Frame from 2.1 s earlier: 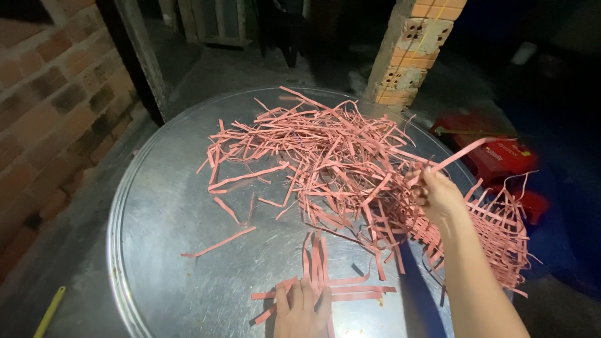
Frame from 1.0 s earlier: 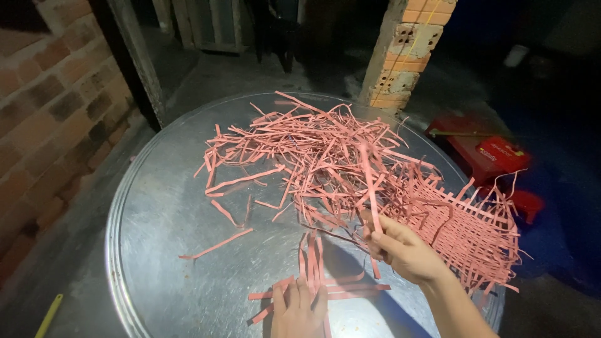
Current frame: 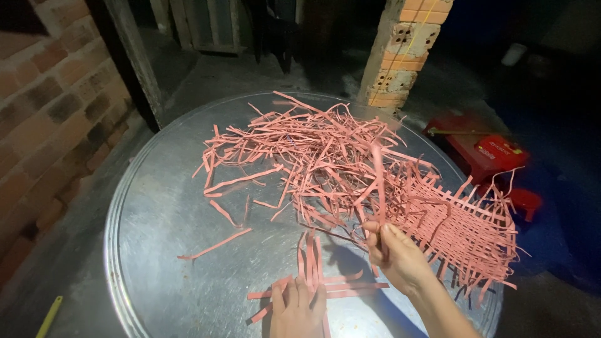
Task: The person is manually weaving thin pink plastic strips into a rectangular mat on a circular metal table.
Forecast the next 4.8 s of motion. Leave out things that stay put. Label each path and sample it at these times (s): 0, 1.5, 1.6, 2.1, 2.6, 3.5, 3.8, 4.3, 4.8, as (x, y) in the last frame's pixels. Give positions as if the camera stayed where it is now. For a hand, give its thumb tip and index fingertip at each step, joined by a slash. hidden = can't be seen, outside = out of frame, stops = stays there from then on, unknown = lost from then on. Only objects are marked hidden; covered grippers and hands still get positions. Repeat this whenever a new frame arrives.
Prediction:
long pink plastic strip: (381, 202) (384, 262) (387, 268) (388, 287) (389, 282) (352, 256) (348, 254) (338, 259) (336, 261)
right hand: (382, 226)/(364, 225) (377, 233)/(362, 227) (385, 225)/(365, 216) (374, 238)/(354, 236) (369, 243)/(352, 230) (338, 238)/(336, 241) (326, 241)/(326, 241) (315, 251)/(318, 244) (314, 248)/(320, 250)

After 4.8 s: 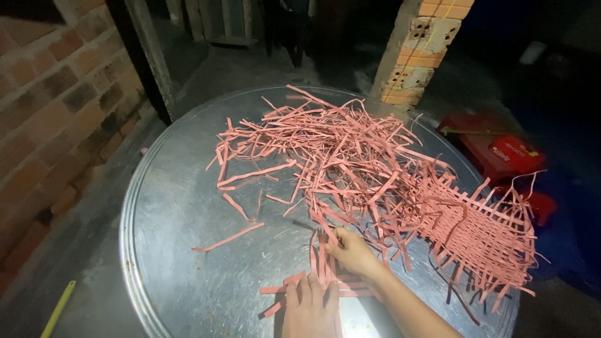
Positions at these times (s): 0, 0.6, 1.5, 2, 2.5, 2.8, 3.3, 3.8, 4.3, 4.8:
long pink plastic strip: (349, 259) (351, 259) (356, 257) (355, 246) (359, 258) (345, 256) (339, 263) (340, 269) (340, 267) (332, 270)
left hand: (330, 299)/(331, 286) (332, 300)/(325, 279) (346, 312)/(325, 281) (346, 315)/(325, 281) (345, 313)/(326, 279) (345, 312)/(323, 280) (346, 313)/(325, 280) (346, 314)/(323, 281) (345, 315)/(326, 279) (341, 313)/(327, 280)
right hand: (327, 245)/(333, 247) (329, 243)/(341, 247) (331, 238)/(341, 239) (332, 229)/(343, 237) (338, 244)/(336, 248) (330, 250)/(316, 257) (331, 259)/(326, 264) (337, 264)/(331, 250) (350, 270)/(351, 266) (340, 268)/(342, 265)

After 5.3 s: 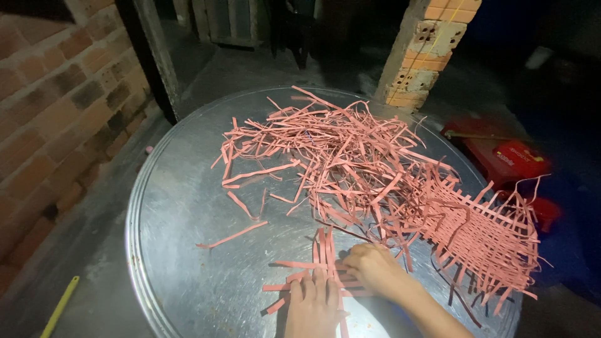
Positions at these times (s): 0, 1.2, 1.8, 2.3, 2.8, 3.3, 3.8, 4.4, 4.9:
long pink plastic strip: (333, 268) (328, 273) (329, 272) (330, 273) (343, 273) (351, 273) stops
right hand: (346, 268)/(341, 266) (348, 282)/(343, 276) (325, 266)/(320, 270) (316, 271)/(308, 264) (310, 276)/(319, 270) (313, 276)/(322, 272) (313, 276)/(322, 272) (312, 271)/(321, 267) (315, 266)/(324, 261)

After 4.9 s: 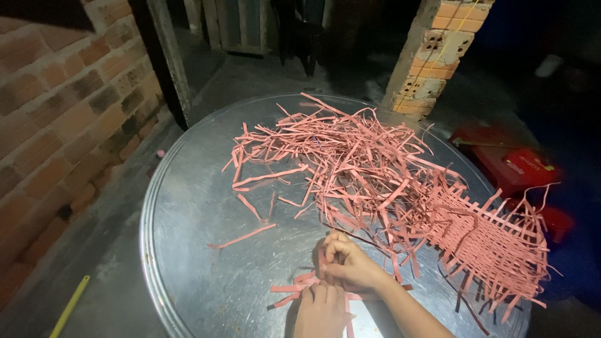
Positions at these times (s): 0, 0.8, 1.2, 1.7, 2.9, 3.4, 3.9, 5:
long pink plastic strip: (356, 277) (356, 276) (356, 276) (354, 276) (341, 271) (334, 278) stops
left hand: (351, 314)/(331, 289) (351, 316)/(335, 281) (353, 316)/(334, 282) (353, 317)/(334, 281) (352, 316)/(334, 287) (353, 317)/(334, 284) (352, 317)/(336, 284) (320, 300)/(326, 288)
right hand: (322, 269)/(332, 264) (329, 251)/(338, 252) (330, 248)/(323, 249) (327, 249)/(318, 248) (332, 274)/(329, 267) (334, 276)/(327, 276) (361, 305)/(344, 278) (349, 302)/(344, 280)

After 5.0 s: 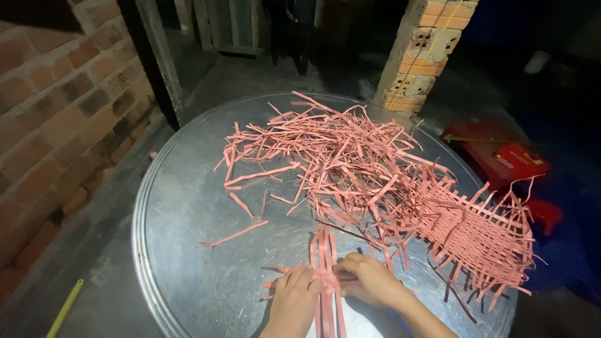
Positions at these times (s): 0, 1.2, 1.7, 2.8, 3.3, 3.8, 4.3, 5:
long pink plastic strip: hidden hidden hidden (397, 231) (431, 179) (407, 189) (412, 193) (394, 251)
left hand: (312, 294)/(318, 282) (314, 295)/(319, 283) (324, 290)/(320, 276) (333, 295)/(323, 279) (331, 293)/(323, 277) (329, 286)/(322, 277) stops
right hand: (339, 294)/(335, 273) (342, 293)/(335, 276) (340, 293)/(335, 276) (399, 206)/(388, 209) (442, 170)/(442, 167) (412, 183)/(399, 182) (406, 192)/(416, 210) (381, 211)/(367, 213)

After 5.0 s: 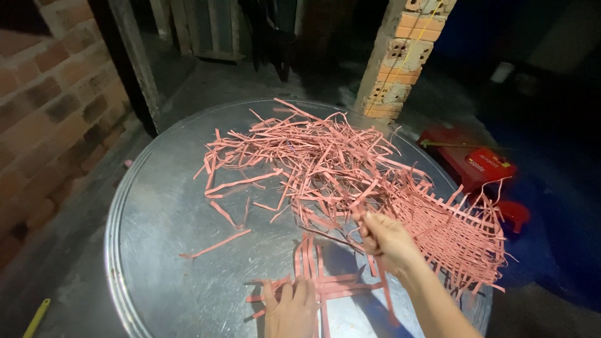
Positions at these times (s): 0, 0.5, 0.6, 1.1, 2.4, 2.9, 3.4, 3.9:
long pink plastic strip: (377, 255) (375, 267) (371, 270) (377, 255) (367, 224) (360, 213) (345, 222) (325, 229)
right hand: (364, 216)/(350, 219) (360, 243)/(351, 246) (358, 249)/(353, 256) (366, 244)/(361, 252) (365, 228)/(353, 223) (362, 229)/(349, 222) (353, 240)/(346, 231) (349, 249)/(337, 253)

